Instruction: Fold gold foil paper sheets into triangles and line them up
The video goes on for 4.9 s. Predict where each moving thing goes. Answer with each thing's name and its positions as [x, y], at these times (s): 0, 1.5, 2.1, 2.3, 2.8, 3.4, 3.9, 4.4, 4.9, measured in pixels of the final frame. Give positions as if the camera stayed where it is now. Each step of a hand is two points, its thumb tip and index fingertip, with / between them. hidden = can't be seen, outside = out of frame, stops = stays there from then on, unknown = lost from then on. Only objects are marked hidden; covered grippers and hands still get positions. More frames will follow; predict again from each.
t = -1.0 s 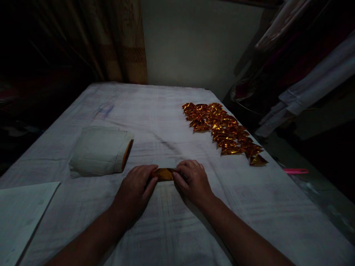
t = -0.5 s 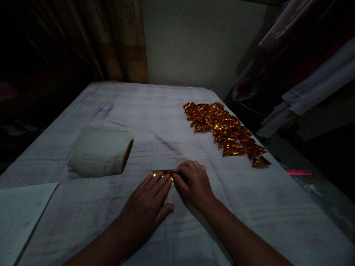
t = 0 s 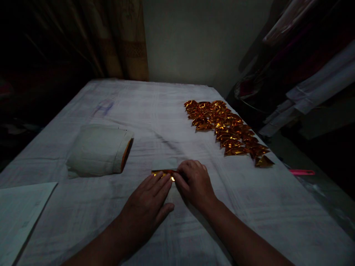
gold foil paper sheet: [165, 174] [165, 174] [165, 175] [165, 174] [167, 176] [169, 177] stops
left hand: [171, 202]/[174, 181] [170, 200]/[174, 182] [156, 204]/[161, 185] [151, 203]/[156, 185] [148, 198]/[156, 182] [164, 205]/[167, 191] [161, 209]/[167, 191] [164, 195]/[171, 190] [166, 188]/[168, 185]
right hand: [175, 172]/[178, 176] [179, 173]/[177, 169] [176, 174]/[176, 170] [176, 174]/[176, 169] [151, 206]/[152, 178] [175, 192]/[178, 168] [171, 204]/[170, 177] [178, 201]/[175, 176] [175, 190]/[171, 178]

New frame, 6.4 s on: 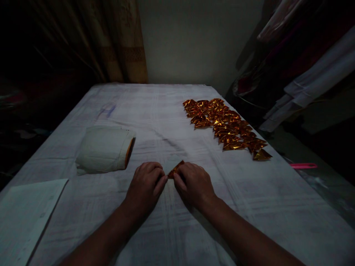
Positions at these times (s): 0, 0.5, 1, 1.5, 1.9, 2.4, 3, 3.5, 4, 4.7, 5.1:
gold foil paper sheet: [175, 171] [175, 170] [176, 170] [175, 171] [176, 171] [177, 168] [176, 169] [175, 169] [170, 182] [170, 178] [168, 178]
left hand: [165, 176]/[164, 180] [168, 180]/[171, 179] [161, 188]/[172, 177] [158, 192]/[165, 183] [170, 191]/[173, 182] [175, 184]/[178, 178] [169, 177]/[173, 177] [169, 177]/[173, 178] [161, 192]/[172, 186] [167, 196]/[173, 185] [166, 197]/[176, 186]
right hand: [177, 174]/[177, 177] [176, 174]/[177, 177] [177, 176]/[178, 177] [180, 176]/[181, 177] [180, 175]/[180, 177] [184, 172]/[180, 173] [190, 175]/[181, 168] [183, 175]/[176, 169] [176, 188]/[174, 187] [175, 178]/[179, 181] [174, 177]/[179, 179]

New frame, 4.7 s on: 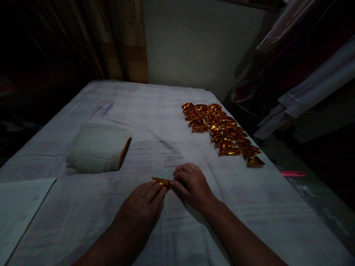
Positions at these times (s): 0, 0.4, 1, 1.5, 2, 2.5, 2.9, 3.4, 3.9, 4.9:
left hand: [160, 201]/[168, 189] [160, 201]/[170, 190] [162, 198]/[170, 190] [161, 200]/[170, 191] [163, 197]/[170, 192] [161, 193]/[168, 189] [158, 186]/[159, 183] [160, 187]/[159, 184] [157, 180]/[157, 180] [156, 180]/[164, 173]
right hand: [169, 182]/[174, 184] [169, 181]/[174, 183] [168, 180]/[173, 179] [167, 178]/[173, 178] [174, 175]/[176, 177] [169, 193]/[163, 188] [168, 193]/[164, 186] [165, 187]/[166, 184] [173, 176]/[172, 177] [157, 193]/[160, 170]

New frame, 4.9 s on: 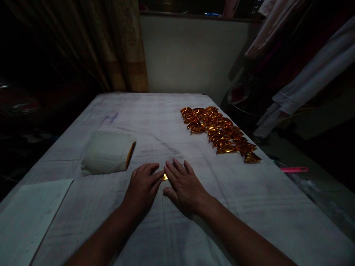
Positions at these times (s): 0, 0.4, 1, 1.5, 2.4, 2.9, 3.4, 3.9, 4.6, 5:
gold foil paper sheet: [165, 177] [167, 173] [166, 174] [166, 176] [170, 173] [168, 175] [172, 172] [169, 174] [175, 177] [178, 175]
left hand: [159, 178]/[166, 172] [162, 181]/[168, 171] [158, 194]/[163, 176] [158, 198]/[162, 185] [164, 194]/[168, 179] [162, 198]/[165, 180] [170, 189]/[173, 172] [166, 179]/[166, 177] [175, 180]/[176, 175] [174, 186]/[179, 182]
right hand: [161, 190]/[163, 169] [166, 188]/[169, 167] [166, 188]/[169, 167] [166, 186]/[170, 166] [169, 184]/[172, 166] [174, 194]/[172, 173] [174, 195]/[173, 173] [179, 191]/[174, 176] [191, 180]/[183, 173] [192, 181]/[182, 172]

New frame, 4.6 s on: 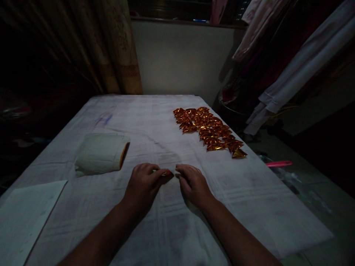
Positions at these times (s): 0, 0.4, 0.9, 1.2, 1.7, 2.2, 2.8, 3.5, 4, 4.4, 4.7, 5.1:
left hand: [166, 177]/[168, 173] [165, 183]/[171, 179] [159, 180]/[165, 181] [154, 186]/[163, 177] [159, 196]/[166, 178] [159, 196]/[166, 183] [160, 199]/[167, 184] [161, 201]/[168, 186] [162, 199]/[168, 186] [163, 199]/[168, 187] stops
right hand: [182, 177]/[174, 171] [183, 178]/[173, 170] [171, 183]/[167, 182] [171, 181]/[169, 183] [168, 180]/[166, 179] [170, 183]/[167, 184] [168, 177]/[167, 178] [166, 176]/[167, 178] [164, 178]/[167, 178] [170, 171]/[171, 172] [165, 175]/[169, 172] [177, 165]/[173, 163]

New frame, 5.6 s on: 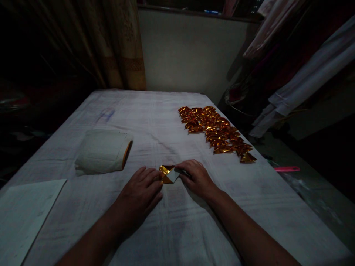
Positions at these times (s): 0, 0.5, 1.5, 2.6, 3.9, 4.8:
left hand: [159, 190]/[164, 186] [166, 200]/[170, 185] [171, 206]/[173, 189] [172, 206]/[175, 187] [170, 189]/[174, 182] [165, 180]/[171, 173]
right hand: [180, 174]/[173, 169] [177, 181]/[174, 179] [175, 180]/[172, 178] [171, 178]/[176, 177] [178, 171]/[176, 170] [175, 179]/[169, 172]

